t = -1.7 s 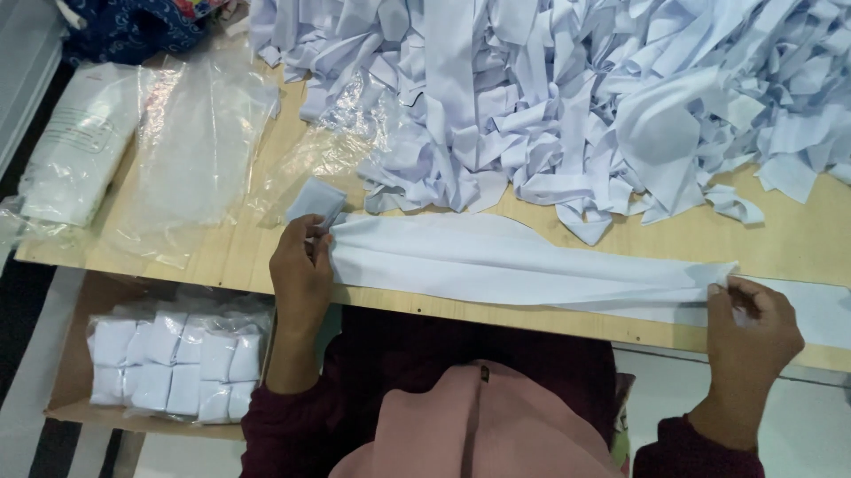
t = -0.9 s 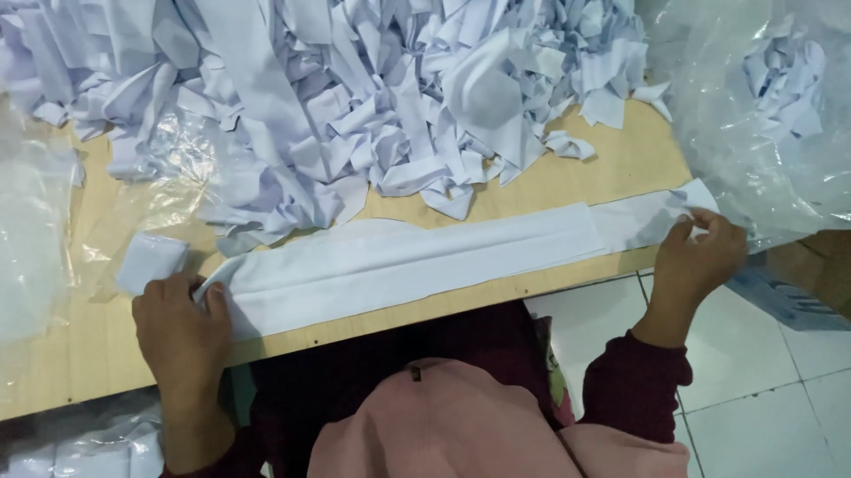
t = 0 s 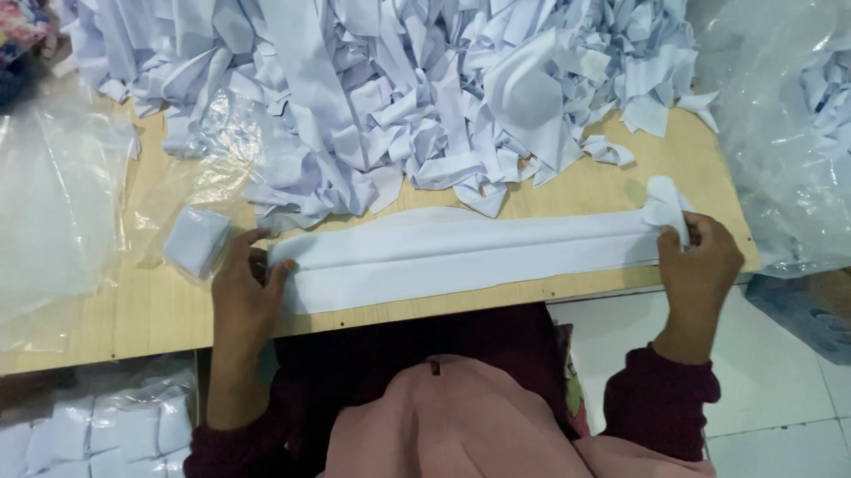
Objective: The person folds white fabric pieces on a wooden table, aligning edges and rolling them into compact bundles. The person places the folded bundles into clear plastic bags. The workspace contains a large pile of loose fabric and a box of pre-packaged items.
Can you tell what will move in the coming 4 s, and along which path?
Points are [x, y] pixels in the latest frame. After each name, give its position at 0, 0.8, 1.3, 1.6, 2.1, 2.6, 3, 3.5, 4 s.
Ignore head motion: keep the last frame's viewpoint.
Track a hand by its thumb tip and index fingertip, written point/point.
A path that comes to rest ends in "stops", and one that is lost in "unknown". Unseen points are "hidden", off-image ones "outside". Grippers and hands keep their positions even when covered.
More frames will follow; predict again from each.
white fabric strips, layered together: [472, 255] [408, 259] [409, 255] [392, 252] [473, 229] [516, 203] [556, 210] [634, 228] [665, 227]
left hand: [287, 260]/[262, 232] [332, 257]/[316, 235] [303, 262]/[291, 238] [304, 228]/[292, 196] [524, 158]/[527, 111] [546, 122]/[548, 39] [619, 145]/[627, 96] [791, 104]/[805, 46] outside/[839, 35]
right hand: [663, 234]/[675, 220] [511, 232]/[520, 221] [506, 248]/[526, 244] [516, 246]/[519, 238] [462, 296]/[542, 222] [577, 231]/[603, 222] [602, 242]/[649, 228] [546, 245]/[557, 252] [604, 230]/[601, 232]

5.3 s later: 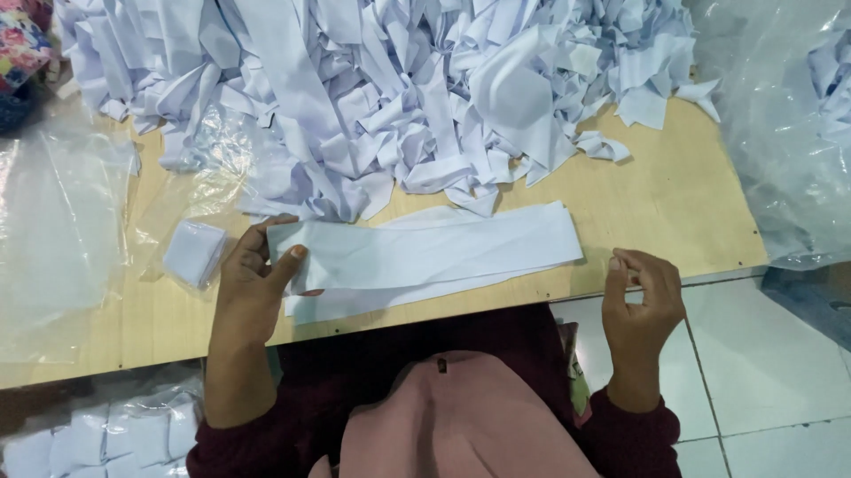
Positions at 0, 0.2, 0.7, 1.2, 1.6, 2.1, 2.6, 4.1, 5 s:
white fabric strips, layered together: [432, 255] [429, 255] [434, 265] [431, 266] [436, 265] [432, 272] [435, 283] [430, 275] [350, 296]
left hand: [299, 251]/[292, 223] [300, 264]/[285, 240] [295, 281]/[285, 257] [299, 278]/[286, 250] [296, 278]/[299, 269] [286, 288]/[297, 283] [289, 296]/[294, 299] [470, 329]/[453, 278] [332, 278]/[335, 273]
right hand: [621, 260]/[617, 256] [593, 240]/[596, 240] [570, 240]/[587, 234] [577, 225]/[576, 211] [560, 226]/[555, 209] [575, 239]/[560, 233] [594, 239]/[571, 245] [550, 237]/[574, 236] [356, 277]/[352, 250]

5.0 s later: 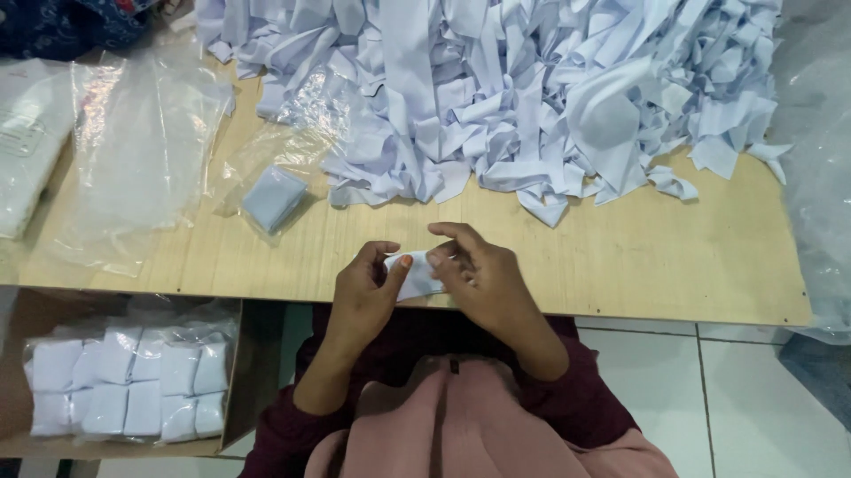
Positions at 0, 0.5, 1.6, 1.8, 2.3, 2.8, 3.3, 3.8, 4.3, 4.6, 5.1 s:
white fabric strips, layered together: [419, 274] [434, 272] [462, 255] [470, 251] [480, 241] [479, 237] [470, 245] [461, 245] [456, 251] [459, 252] [466, 245]
left hand: [403, 252]/[400, 250] [374, 253]/[365, 254] [453, 219]/[440, 254] [460, 239]/[447, 242] [463, 241]/[453, 223] [458, 242]/[461, 243] [451, 255]/[451, 232] [446, 257]/[433, 220] [448, 267]/[441, 221] [446, 258]/[444, 212] [442, 253]/[449, 213]
right hand: [438, 255]/[436, 229] [490, 271]/[495, 263] [405, 287]/[407, 280] [488, 231]/[490, 223] [480, 234]/[493, 215] [501, 248]/[492, 245] [487, 267]/[494, 264] [482, 263]/[475, 252] [473, 274]/[463, 266] [465, 286]/[469, 262] [477, 276]/[495, 213]

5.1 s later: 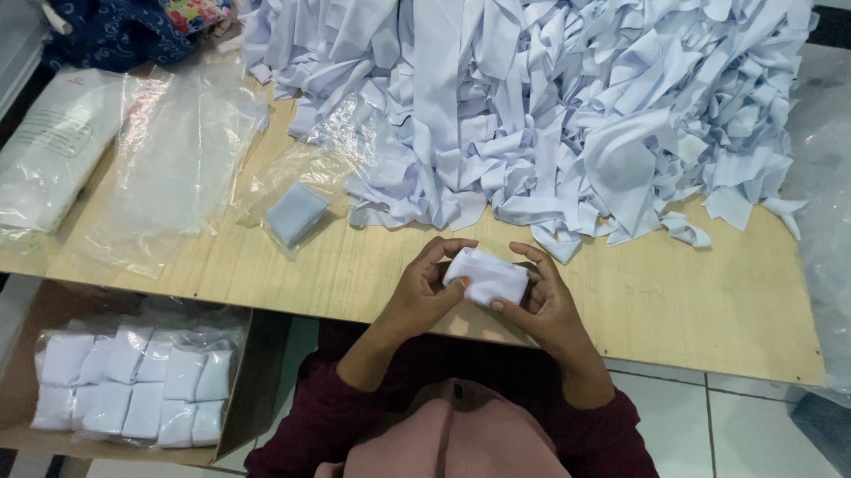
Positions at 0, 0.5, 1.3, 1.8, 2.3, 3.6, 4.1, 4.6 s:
white fabric strips, layered together: [487, 278] [506, 281] [470, 279] [487, 285] [483, 278] [495, 273] [508, 276] [510, 272]
left hand: [464, 284]/[473, 246] [467, 286]/[481, 277] [403, 260]/[428, 255] [434, 283]/[419, 265] [428, 253]/[431, 245] [394, 268]/[403, 271] [468, 282]/[476, 276] [506, 300]/[512, 297]
right hand: [495, 308]/[516, 249] [570, 290]/[550, 277] [524, 289]/[540, 291] [541, 281]/[553, 264] [532, 274]/[537, 251] [581, 299]/[560, 292] [586, 304]/[585, 292] [593, 310]/[591, 300]

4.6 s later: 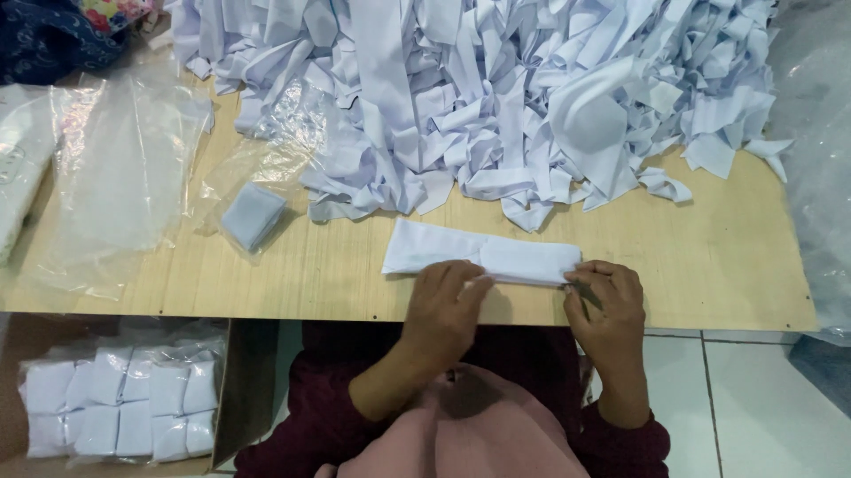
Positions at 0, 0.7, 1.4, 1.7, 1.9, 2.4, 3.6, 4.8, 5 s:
white fabric strips, layered together: [484, 256] [486, 251] [455, 244] [451, 247] [455, 248] [463, 245] [448, 249] stops
left hand: [481, 286]/[487, 283] [538, 313]/[527, 268] [448, 270]/[455, 262] [452, 276]/[462, 266] [419, 269]/[410, 247] [417, 251]/[405, 242] [405, 244]/[391, 246] [399, 242]/[387, 239] [399, 243]/[382, 237]
right hand: [574, 286]/[569, 276] [582, 287]/[590, 276] [470, 267]/[473, 266] [500, 275]/[494, 267] [483, 281]/[466, 267] [477, 279]/[462, 263] [490, 253]/[497, 250] [453, 258]/[464, 254] [460, 252]/[462, 250]

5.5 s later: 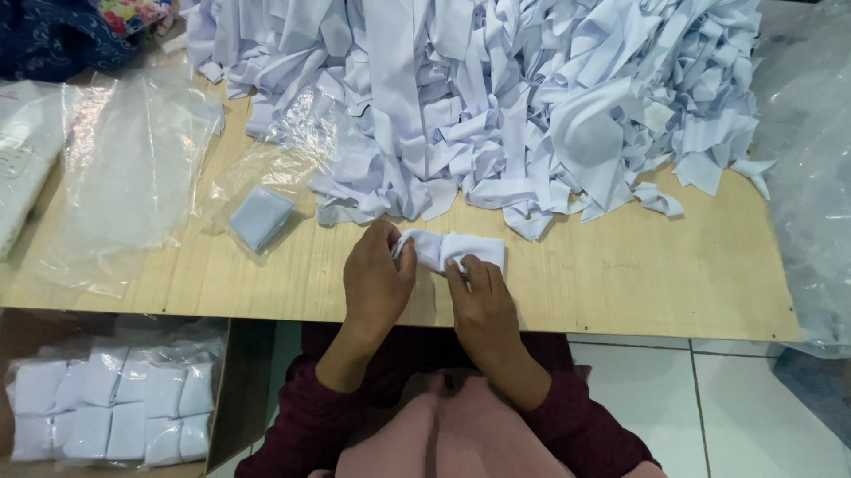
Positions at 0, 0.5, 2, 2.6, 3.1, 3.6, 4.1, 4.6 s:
white fabric strips, layered together: [451, 251] [489, 253] [467, 280] [440, 290] [441, 290] [525, 243] [591, 275] [523, 317]
clear plastic bag containing a folded bundle: [269, 189] [269, 189] [269, 189] [269, 189] [269, 189] [375, 284] [430, 284] [427, 272]
left hand: [411, 242]/[400, 243] [509, 272]/[490, 263] [456, 283]/[454, 268] [428, 291]/[428, 277] [397, 276]/[399, 265] [338, 290]/[350, 274] [492, 317]/[486, 302] [493, 311]/[498, 306]
right hand: [458, 276]/[450, 266] [481, 319]/[472, 320] [477, 297]/[469, 287] [446, 312]/[441, 300] [456, 309]/[450, 296] [523, 263]/[536, 247] [582, 293]/[602, 283] [534, 343]/[542, 321]

